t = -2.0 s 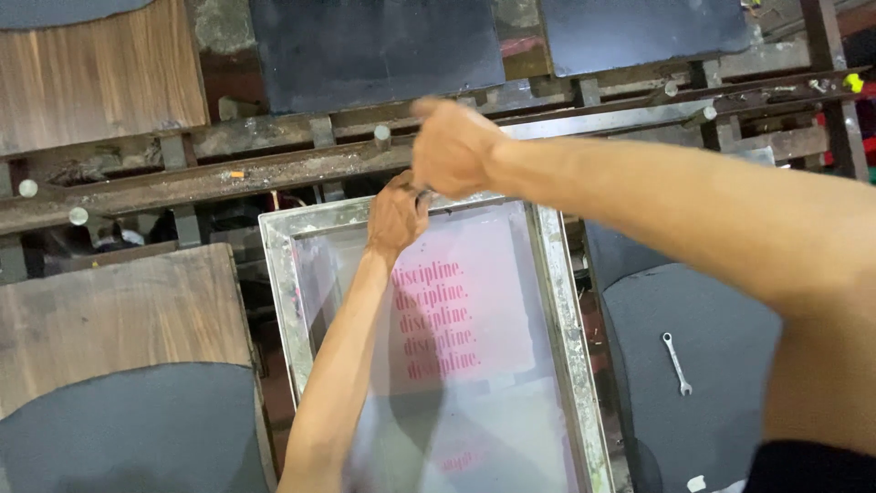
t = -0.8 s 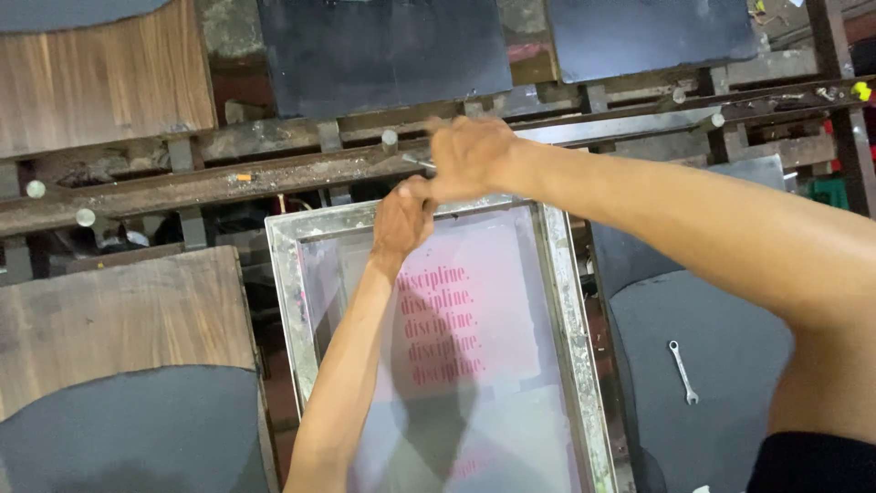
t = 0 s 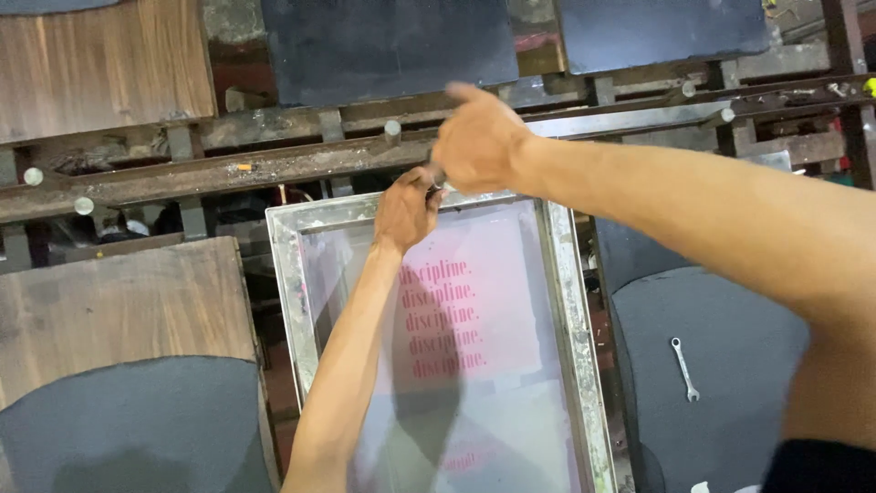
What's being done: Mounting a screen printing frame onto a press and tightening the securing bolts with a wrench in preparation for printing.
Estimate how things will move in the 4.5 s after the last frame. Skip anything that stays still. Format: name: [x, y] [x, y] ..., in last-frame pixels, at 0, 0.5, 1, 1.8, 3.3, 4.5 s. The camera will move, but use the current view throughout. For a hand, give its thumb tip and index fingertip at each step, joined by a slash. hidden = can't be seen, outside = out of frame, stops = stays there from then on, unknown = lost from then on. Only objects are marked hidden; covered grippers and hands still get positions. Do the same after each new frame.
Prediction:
three-way socket wrench: [435, 173] [558, 147] [528, 179] [468, 172] [451, 156] [468, 185]
left hand: [440, 191]/[436, 176] [442, 190]/[437, 186] [445, 194]/[440, 181] [491, 190]/[478, 172] [478, 189]/[472, 189] [481, 191]/[476, 177]
right hand: [454, 167]/[480, 181] [535, 148]/[575, 193] [533, 181]/[537, 184] [474, 166]/[486, 175] [489, 176]/[497, 169] [490, 155]/[503, 162]

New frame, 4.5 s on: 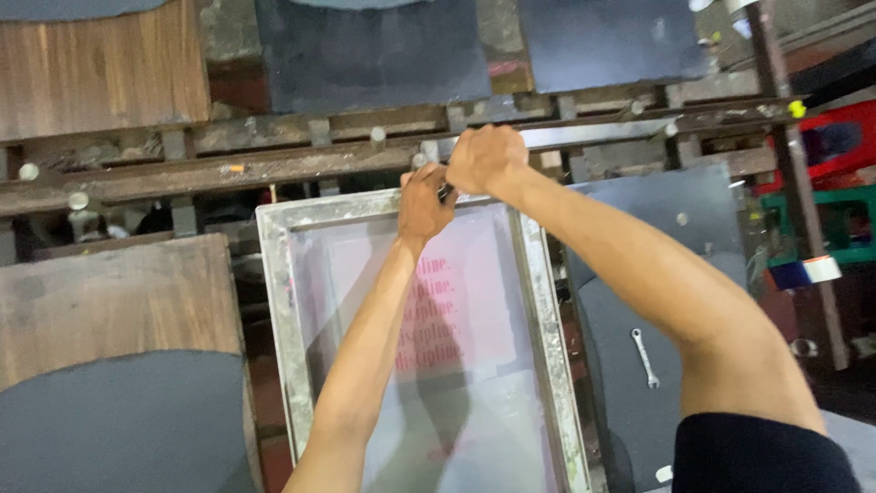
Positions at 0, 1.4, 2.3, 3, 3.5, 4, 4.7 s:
silver combination wrench: [645, 357] [637, 327] [435, 233] [440, 175] [435, 205] [383, 245] [435, 176]
three-way socket wrench: [446, 188] [302, 339] [291, 338] stops
left hand: [458, 193]/[453, 181] [321, 302]/[313, 318] [289, 311]/[303, 323] stops
right hand: [465, 159]/[477, 166] [637, 333]/[643, 334] [438, 221]/[432, 231] [448, 169]/[452, 172] [431, 224]/[437, 233] [396, 254]/[382, 257] [455, 159]/[444, 169]

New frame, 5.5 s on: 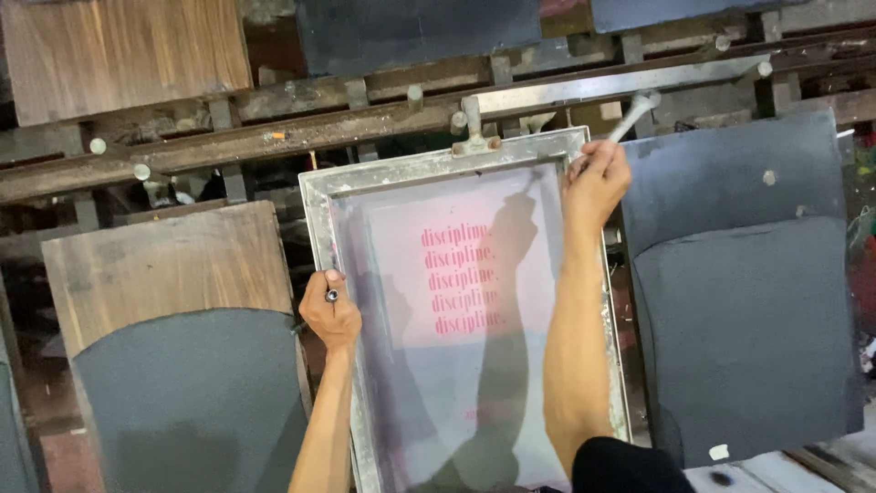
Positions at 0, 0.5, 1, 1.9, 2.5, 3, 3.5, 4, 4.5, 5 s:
silver combination wrench: [623, 127] [532, 155] [496, 136] [489, 139] [452, 179] [458, 202] [483, 130] [492, 158] [500, 169] [484, 192]
right hand: [587, 163]/[572, 167] [527, 187]/[512, 195] [523, 135]/[517, 141] [504, 125]/[505, 132] [433, 209]/[423, 216] [462, 225]/[456, 226] [507, 124]/[505, 137] [497, 186]/[493, 218] [492, 189]/[480, 219] [490, 194]/[480, 222]

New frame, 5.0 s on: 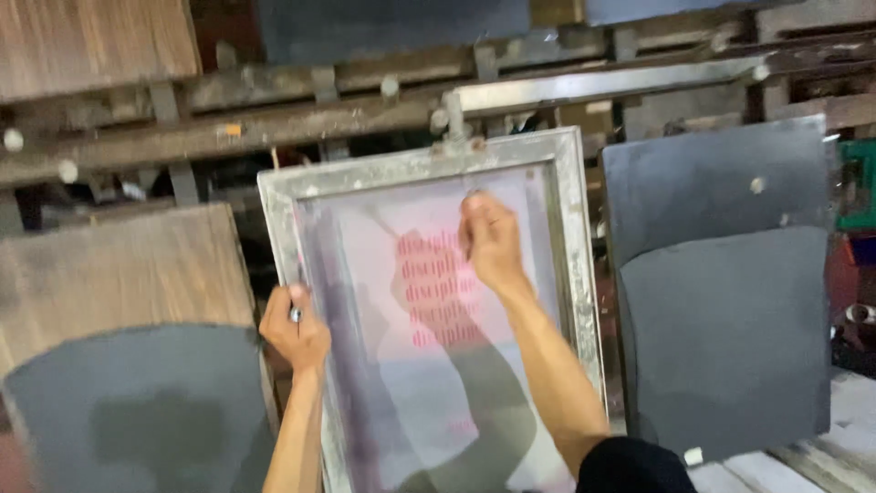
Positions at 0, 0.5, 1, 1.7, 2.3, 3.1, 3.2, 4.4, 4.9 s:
silver combination wrench: [468, 192] [456, 163] [473, 146] [477, 199] [464, 131] [367, 207] [370, 222] hidden [513, 120]
right hand: [475, 194]/[464, 225] [466, 182]/[461, 214] [485, 173]/[471, 214] [484, 198]/[475, 223] [486, 105]/[485, 123] [364, 228]/[346, 240] [371, 245]/[356, 253] [513, 201]/[510, 207] [535, 96]/[534, 118]

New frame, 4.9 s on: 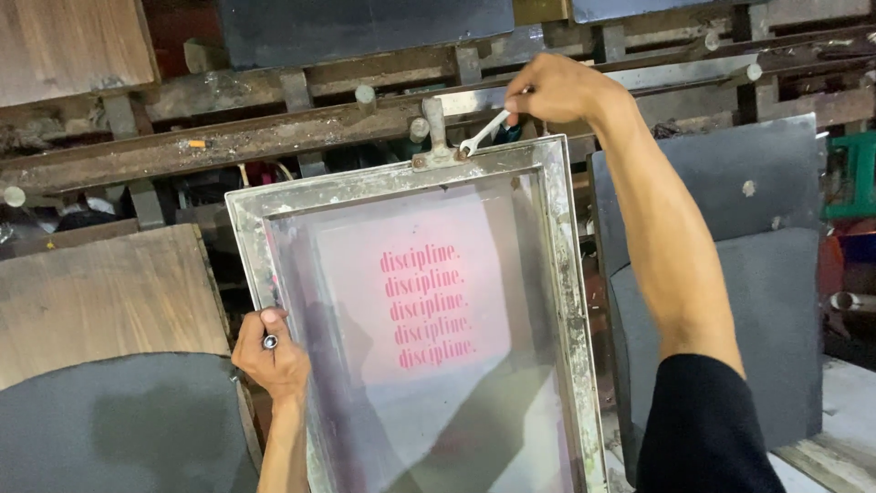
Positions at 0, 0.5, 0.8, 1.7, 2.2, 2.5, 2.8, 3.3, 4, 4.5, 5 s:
silver combination wrench: [490, 129] [485, 134] [494, 143] [470, 178] [454, 180] [446, 182] [425, 197] [453, 431] outside outside [699, 379]
three-way socket wrench: [270, 342] [270, 345] [270, 342] [268, 337] [268, 341] [266, 346] [266, 346] [268, 334] outside outside [687, 395]
left hand: [264, 316]/[286, 318] [264, 314]/[286, 317] [264, 309]/[288, 317] [264, 309]/[284, 319] [265, 312]/[286, 323] [263, 314]/[285, 324] [264, 314]/[285, 326] [267, 313]/[271, 332] outside outside outside
right hand: [513, 103]/[512, 126] [509, 110]/[513, 129] [523, 127]/[520, 143] [471, 213]/[462, 225] [441, 203]/[430, 216] [425, 197]/[407, 212] [411, 214]/[393, 230] [477, 470]/[462, 477] outside outside [678, 392]/[691, 382]

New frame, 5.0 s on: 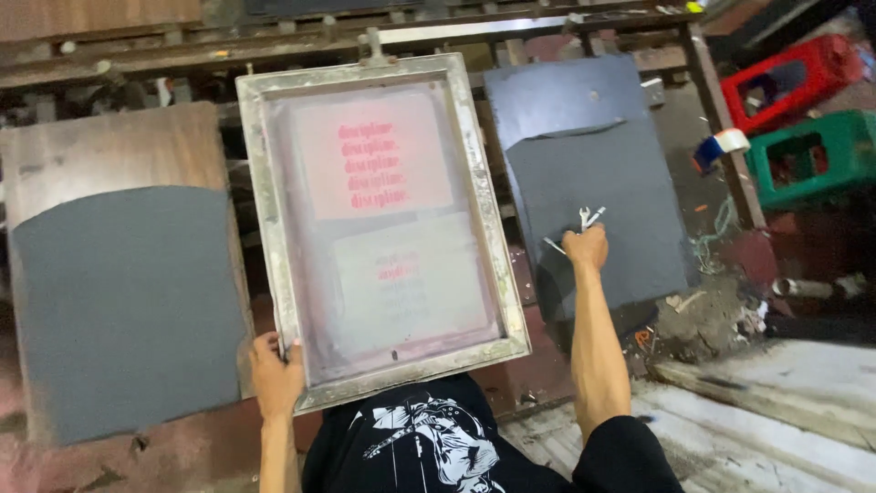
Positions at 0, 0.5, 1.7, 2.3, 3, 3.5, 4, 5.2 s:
silver combination wrench: [584, 226] [572, 223] [510, 144] stops
three-way socket wrench: [579, 241] [574, 237] [365, 49] [361, 58] [362, 38] [352, 48] [354, 40] [410, 42]
left hand: [295, 341]/[278, 338] [315, 284]/[287, 273] [372, 89]/[365, 72] [375, 74]/[368, 66] [375, 66]/[370, 59] [367, 73]/[367, 70] [360, 62]/[366, 67] [367, 63]/[369, 62]
right hand: [571, 237]/[582, 232] [558, 248]/[567, 244] [374, 29]/[379, 29] [370, 40]/[376, 45] [346, 9]/[384, 19] [345, 48]/[367, 30] [364, 37]/[379, 33] [415, 19]/[420, 37]

